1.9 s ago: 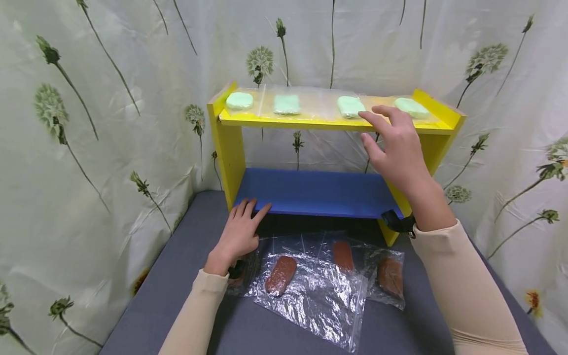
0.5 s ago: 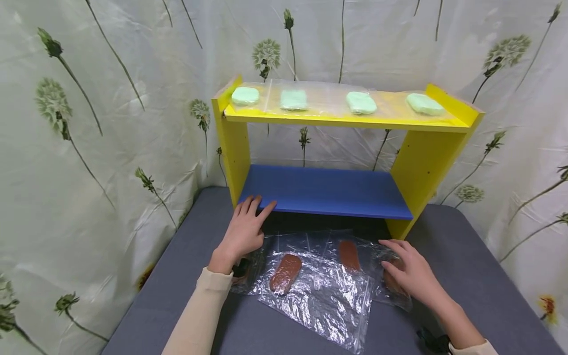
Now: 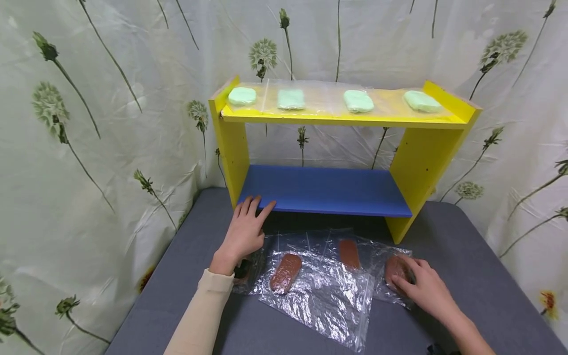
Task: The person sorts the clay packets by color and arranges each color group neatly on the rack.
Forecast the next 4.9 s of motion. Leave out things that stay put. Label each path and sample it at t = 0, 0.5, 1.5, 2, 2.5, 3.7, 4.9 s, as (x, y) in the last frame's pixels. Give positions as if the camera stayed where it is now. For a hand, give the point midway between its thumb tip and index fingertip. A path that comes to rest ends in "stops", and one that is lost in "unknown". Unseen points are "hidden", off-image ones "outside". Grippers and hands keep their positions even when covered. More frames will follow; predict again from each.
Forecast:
brown clay in clear zip bag: (395, 272) (396, 269) (391, 260) (386, 236) (374, 208) (370, 189) (389, 186)
right hand: (393, 270) (394, 267) (386, 260) (387, 240) (381, 219) (363, 206) (379, 200)

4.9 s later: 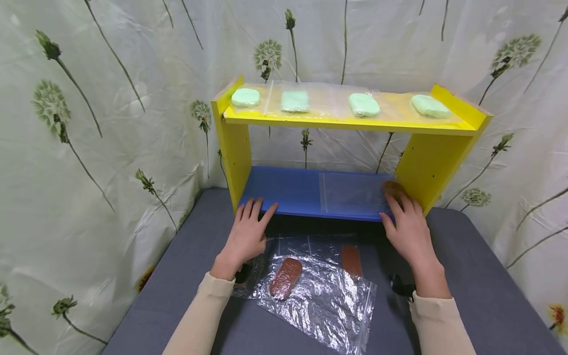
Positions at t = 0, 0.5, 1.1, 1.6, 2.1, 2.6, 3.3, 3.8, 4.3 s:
brown clay in clear zip bag: (351, 261) (351, 261) (351, 261) (350, 260) (349, 258) (343, 253) (341, 237) (339, 225) (352, 185)
right hand: (383, 205) (349, 224) (340, 251) (342, 260) (340, 259) (336, 257) (342, 244) (341, 229) (352, 187)

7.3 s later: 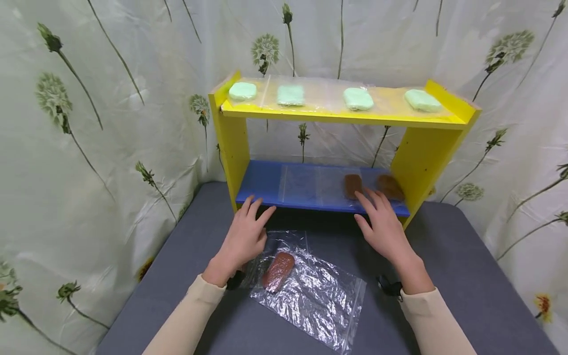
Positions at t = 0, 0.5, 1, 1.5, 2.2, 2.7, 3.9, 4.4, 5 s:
brown clay in clear zip bag: (278, 271) (278, 271) (283, 267) (285, 266) (290, 266) (288, 258) (278, 191) (264, 174) (258, 182)
left hand: (265, 218) (279, 258) (279, 269) (282, 274) (286, 262) (285, 255) (271, 193) (260, 171) (274, 192)
right hand: (354, 205) (356, 215) stops

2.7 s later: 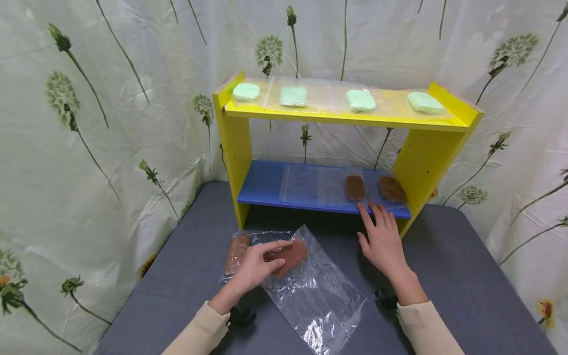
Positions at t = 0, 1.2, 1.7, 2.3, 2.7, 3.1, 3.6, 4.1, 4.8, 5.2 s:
brown clay in clear zip bag: (288, 257) (280, 191) (266, 174) (260, 181) (260, 179) (256, 176) stops
left hand: (285, 255) (273, 193) (262, 171) (275, 192) (272, 193) (266, 187) (264, 190) (262, 214) (234, 245) (242, 253)

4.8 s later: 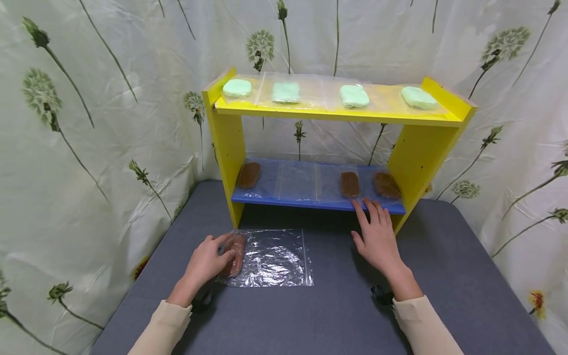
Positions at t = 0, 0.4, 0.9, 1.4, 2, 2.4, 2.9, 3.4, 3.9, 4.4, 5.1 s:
brown clay in clear zip bag: (235, 254) (237, 254) (246, 253) (254, 250) (267, 229) (281, 206) (284, 170) (283, 170) (285, 177) stops
left hand: (229, 245) (236, 253) (243, 251) (248, 253) (261, 233) (274, 208) (278, 170) (278, 166) (283, 173) (283, 186) (289, 194)

